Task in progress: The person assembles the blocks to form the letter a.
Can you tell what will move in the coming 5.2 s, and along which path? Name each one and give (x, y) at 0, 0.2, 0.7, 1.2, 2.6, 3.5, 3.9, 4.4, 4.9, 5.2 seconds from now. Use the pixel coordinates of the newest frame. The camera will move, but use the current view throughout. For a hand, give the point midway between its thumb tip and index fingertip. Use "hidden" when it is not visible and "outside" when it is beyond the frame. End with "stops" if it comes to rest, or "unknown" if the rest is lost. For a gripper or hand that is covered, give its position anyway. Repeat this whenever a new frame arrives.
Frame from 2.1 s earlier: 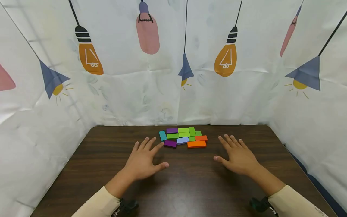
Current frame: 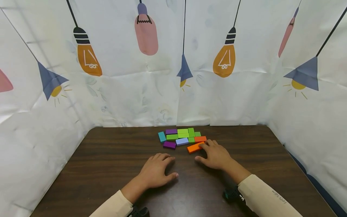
small green square block: (197, 134) (197, 134) (197, 134) (197, 134) (197, 134) (197, 134) (197, 134) (200, 133) (206, 132) (210, 134)
left hand: (171, 168) (172, 168) (176, 168) (180, 166) (192, 164) stops
right hand: (193, 153) (192, 154) (192, 156) (193, 156) (193, 155) (197, 140) (195, 136) (198, 135) (203, 135) (206, 137)

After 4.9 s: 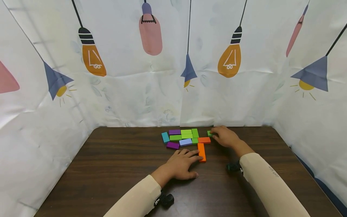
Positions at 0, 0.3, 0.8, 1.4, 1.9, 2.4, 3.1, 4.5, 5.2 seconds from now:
small green square block: (210, 133) (214, 135) (214, 138) (209, 149) (208, 158) (206, 165) stops
right hand: (207, 136) (210, 138) (211, 141) (207, 153) (206, 162) (203, 169) (202, 170) (198, 159) (196, 157)

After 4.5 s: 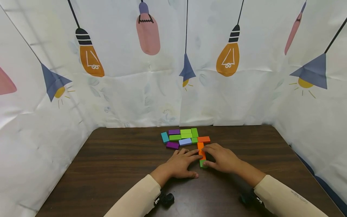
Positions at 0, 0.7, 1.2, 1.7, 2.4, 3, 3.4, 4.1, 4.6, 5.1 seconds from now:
light blue block: (185, 142) (185, 142) (185, 142) (185, 142) (186, 143) (187, 144) (190, 146) (191, 146) stops
left hand: (197, 167) (197, 167) (189, 156) (179, 146) (180, 146) (179, 145) (182, 148) (183, 148) stops

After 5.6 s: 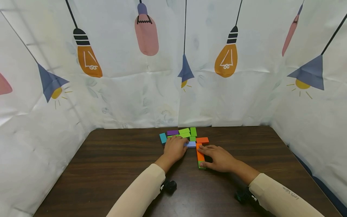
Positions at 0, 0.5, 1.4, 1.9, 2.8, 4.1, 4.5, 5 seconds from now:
dark purple block: hidden hidden hidden (171, 148) (171, 148) (177, 144) stops
left hand: (183, 146) (183, 145) (173, 146) (166, 149) (164, 149) (169, 145) stops

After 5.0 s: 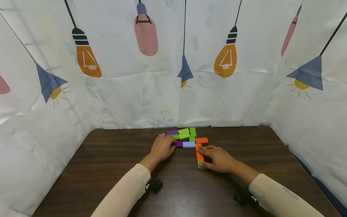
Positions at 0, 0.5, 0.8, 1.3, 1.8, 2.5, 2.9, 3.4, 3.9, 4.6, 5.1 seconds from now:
teal block: (160, 135) (160, 135) (160, 135) (160, 135) (160, 135) (163, 139) (163, 138) (163, 140) (166, 146) (177, 158) (184, 165)
left hand: (170, 145) (170, 145) (170, 145) (169, 145) (163, 144) (157, 141) (157, 141) (156, 142) (159, 148) (169, 161) (177, 168)

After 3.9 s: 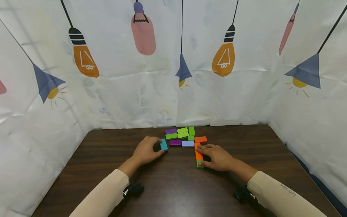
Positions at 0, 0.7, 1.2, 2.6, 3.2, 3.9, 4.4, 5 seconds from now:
teal block: (164, 145) (175, 157) (182, 164) (195, 176) (199, 176) stops
left hand: (157, 147) (168, 160) (176, 167) (189, 181) (193, 181) (196, 180) (196, 181) (189, 171)

